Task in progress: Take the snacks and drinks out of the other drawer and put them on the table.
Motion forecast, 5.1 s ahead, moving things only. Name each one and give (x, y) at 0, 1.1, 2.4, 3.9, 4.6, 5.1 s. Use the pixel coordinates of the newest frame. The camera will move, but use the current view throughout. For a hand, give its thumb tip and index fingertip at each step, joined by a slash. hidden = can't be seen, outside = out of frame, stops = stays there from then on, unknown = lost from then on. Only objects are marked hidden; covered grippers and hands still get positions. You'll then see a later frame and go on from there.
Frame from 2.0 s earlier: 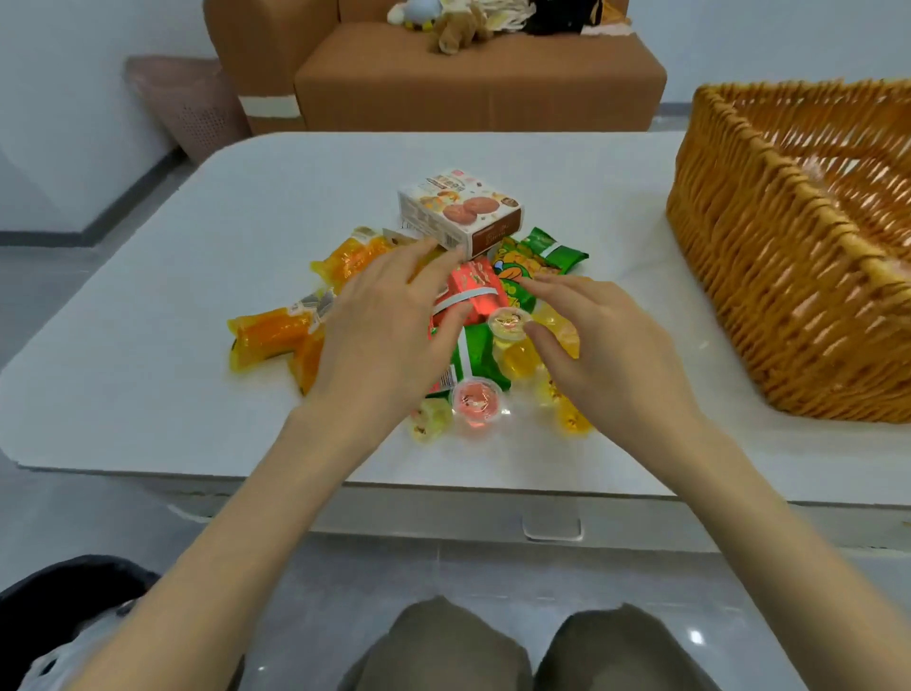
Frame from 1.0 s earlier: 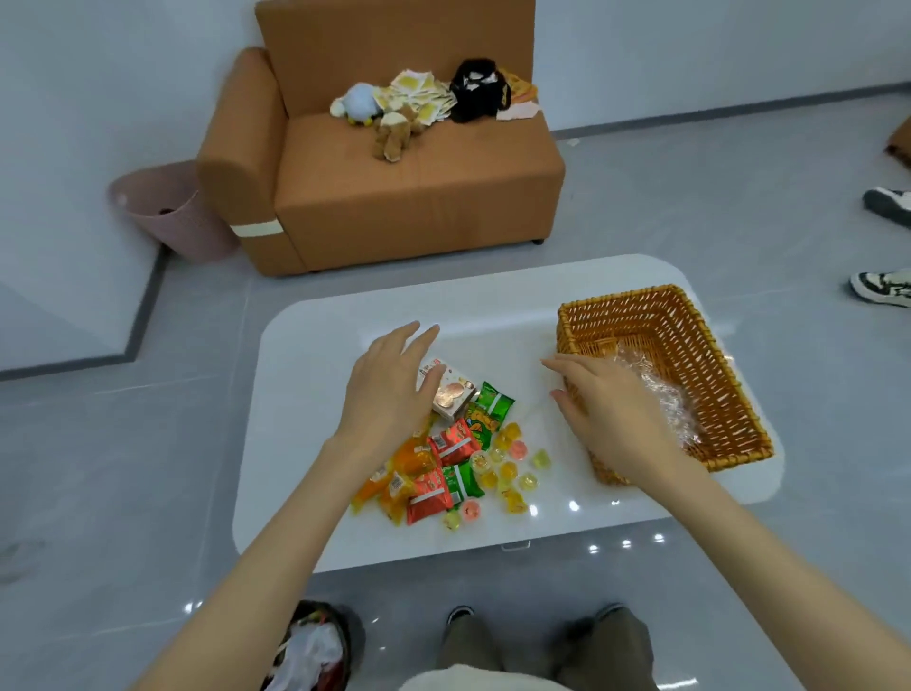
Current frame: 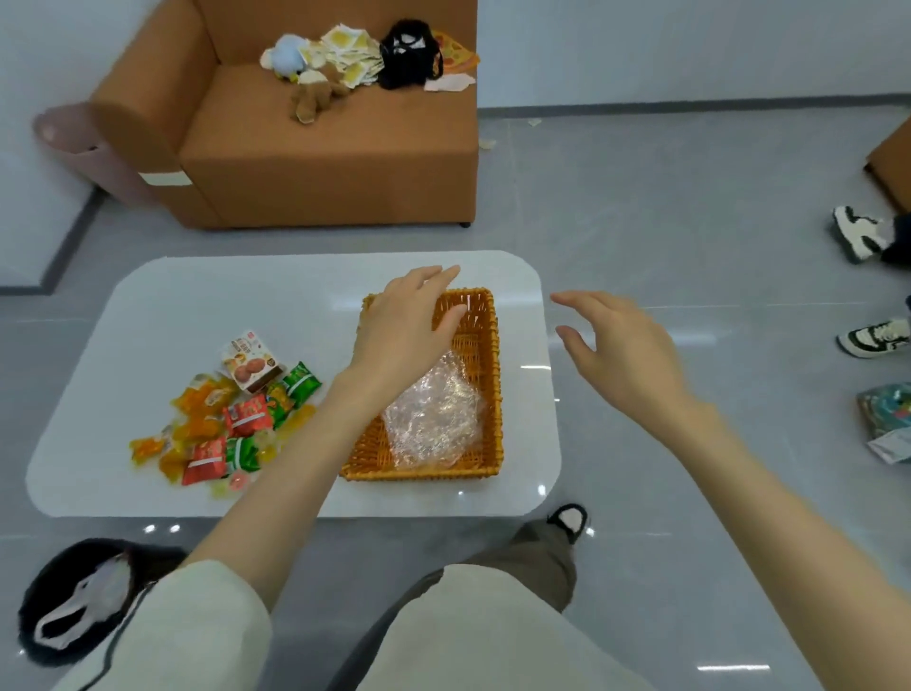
white table drawer: hidden hidden hidden (341, 250) (338, 328) (345, 315)
left hand: (461, 300)/(453, 259) (530, 88)/(503, 86) (317, 157)/(314, 179) (367, 224)/(365, 234) (367, 241)/(367, 251) (363, 234)/(370, 247)
right hand: (565, 323)/(557, 290) (571, 64)/(548, 64) (285, 154)/(288, 172) (333, 241)/(336, 253) (349, 254)/(347, 273) (347, 220)/(346, 227)

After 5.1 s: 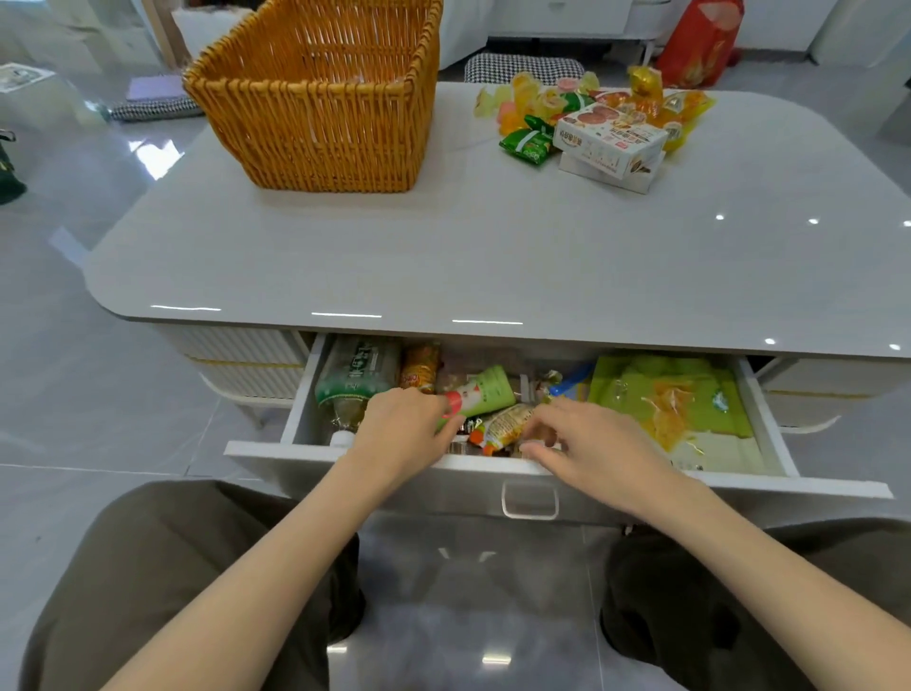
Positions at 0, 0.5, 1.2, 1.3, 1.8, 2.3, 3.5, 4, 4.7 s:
white table drawer: (541, 463) (527, 478) stops
slim light green drink bottle: (478, 395) (477, 422) (463, 364) (454, 339) (459, 326) (535, 273) (460, 136) stops
noodle snack packet with orange ends: (503, 427) (501, 465) (548, 333) (566, 301) (564, 290) stops
left hand: (466, 404)/(452, 397) (465, 451)/(459, 397) (481, 387)/(469, 357) (475, 356)/(458, 326) (470, 343)/(449, 310) (323, 231)/(362, 237) (388, 247)/(375, 212) (381, 271)/(380, 240) (390, 443)/(372, 361)
right hand: (516, 439)/(519, 432) (527, 475)/(498, 437) (550, 354)/(530, 312) (566, 317)/(548, 276) (543, 316)/(546, 261) (546, 319)/(555, 278) (444, 185)/(471, 171) (450, 258)/(456, 224) (505, 427)/(494, 406)

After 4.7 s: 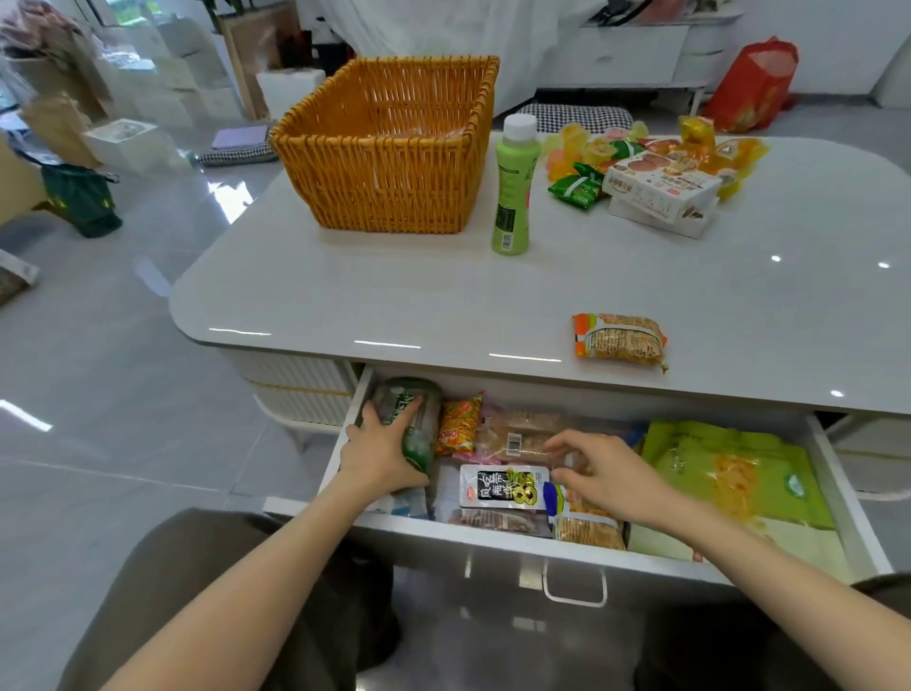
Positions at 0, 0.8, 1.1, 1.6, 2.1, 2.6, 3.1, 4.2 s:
large green tea bottle: (407, 425) (434, 442) (437, 438) (463, 441) (531, 418) (568, 283) (542, 289) (567, 207)
left hand: (431, 477)/(418, 393) (399, 437)/(433, 400) (414, 451)/(444, 397) (448, 482)/(475, 393) (546, 480)/(525, 375) (617, 332)/(543, 256) (555, 340)/(507, 253) (495, 298)/(498, 238)
right hand: (548, 469)/(537, 446) (462, 499)/(475, 477) (455, 496)/(477, 470) (490, 459)/(494, 449) (562, 374)/(547, 370) (580, 228)/(584, 211) (557, 228)/(562, 194) (568, 204)/(612, 130)

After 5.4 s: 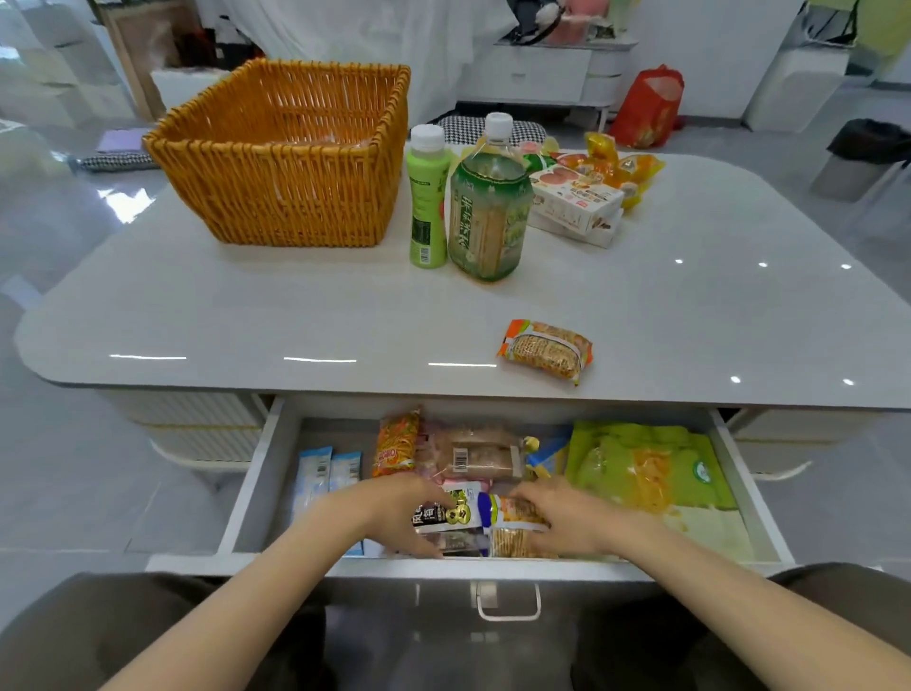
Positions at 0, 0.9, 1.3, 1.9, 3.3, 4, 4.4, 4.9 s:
noodle snack packet with blue ends: (514, 523) (517, 480) (503, 480) (488, 447) (532, 331) (553, 308) (554, 271) (551, 275)
clear packet of brown biscuits: (477, 454) (477, 454) (477, 454) hidden (489, 369) (511, 323) (523, 302) (541, 317)
white and black seaweed snack packet: (448, 509) (471, 523) (471, 538) (458, 469) (422, 361) (426, 334) (452, 326) (451, 325)
clear packet of dark brown snack: (455, 541) (444, 527) (441, 531) (426, 470) (411, 330) (390, 319) (427, 307) (419, 309)
left hand: (446, 544)/(462, 492) (436, 524)/(449, 487) (437, 536)/(440, 501) (420, 478)/(404, 467) (400, 333)/(369, 282) (424, 359)/(422, 320) (447, 349)/(441, 303) (379, 443)/(377, 423)
right hand: (524, 531)/(504, 490) (517, 513)/(515, 450) (500, 516)/(495, 439) (472, 470)/(490, 425) (500, 341)/(520, 328) (510, 370)/(516, 321) (554, 333)/(532, 284) (454, 442)/(457, 435)

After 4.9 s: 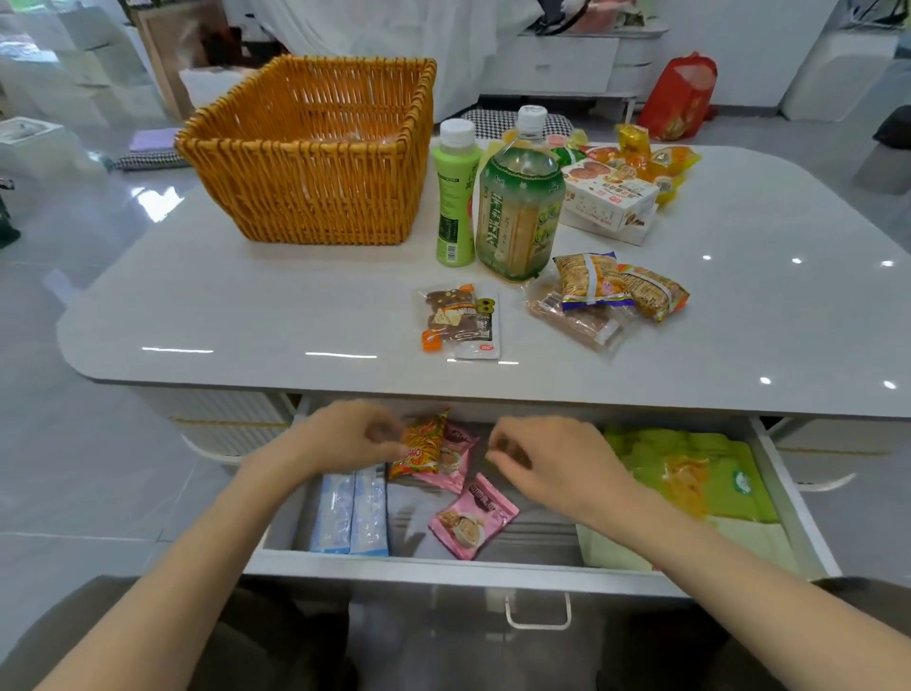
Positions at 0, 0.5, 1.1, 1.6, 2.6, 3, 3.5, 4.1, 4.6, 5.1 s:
pair of blue and white sachets: (350, 513) (352, 505) (359, 510) (376, 493) (413, 324) (418, 331) (425, 290) (423, 281) stops
pink snack packet: (474, 516) (464, 525) (492, 479) (523, 468) (565, 343) (549, 335) (550, 285) (560, 291) stops
small yellow-green snack packet: (527, 452) (527, 452) (513, 443) (496, 447) (517, 330) (514, 325) (513, 296) (537, 313) stops
large green and cream snack pouches: (686, 496) (686, 496) (686, 496) (686, 496) (686, 496) (686, 496) (686, 496) (686, 496) (686, 501) (654, 514)
left hand: (408, 446)/(405, 424) (393, 525)/(387, 447) (390, 487)/(387, 444) (426, 458)/(433, 429) (391, 326)/(325, 303) (442, 370)/(445, 332) (462, 328)/(458, 298) (507, 347)/(515, 316) (586, 489)/(585, 463) (581, 526)/(568, 518)
right hand: (485, 447)/(487, 440) (474, 530)/(453, 479) (487, 494)/(497, 460) (517, 478)/(535, 452) (553, 359)/(566, 332) (528, 391)/(532, 343) (536, 327)/(532, 290) (613, 366)/(601, 363) (672, 490)/(668, 419) (627, 468)/(619, 456)

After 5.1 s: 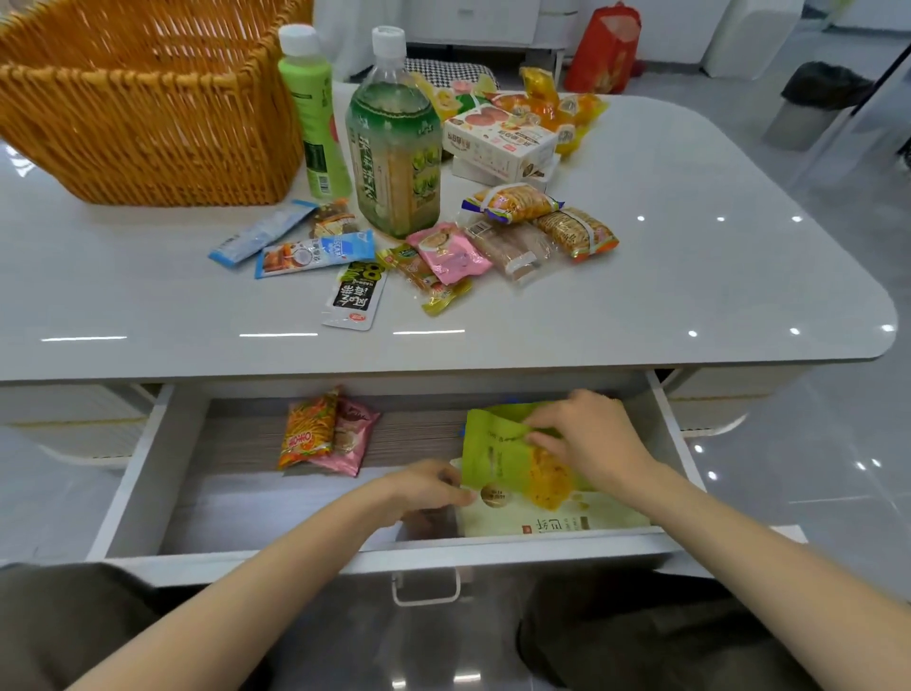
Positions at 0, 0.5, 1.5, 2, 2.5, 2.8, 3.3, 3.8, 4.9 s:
large green and cream snack pouches: (541, 477) (515, 465) (511, 351) (655, 272) (682, 273) (687, 262) (691, 255) stops
left hand: (477, 496)/(468, 488) (465, 496)/(446, 474) (425, 327)/(425, 353) (597, 222)/(597, 219) (595, 299)/(600, 249) (588, 311)/(590, 270) (584, 312)/(587, 273) (552, 337)/(560, 303) (358, 466)/(351, 404)
right hand: (519, 433)/(513, 421) (517, 417)/(505, 404) (531, 336)/(541, 266) (668, 306)/(643, 265) (682, 309)/(674, 248) (700, 296)/(683, 249) (657, 292)/(670, 267) (629, 269)/(625, 236) (478, 447)/(465, 400)

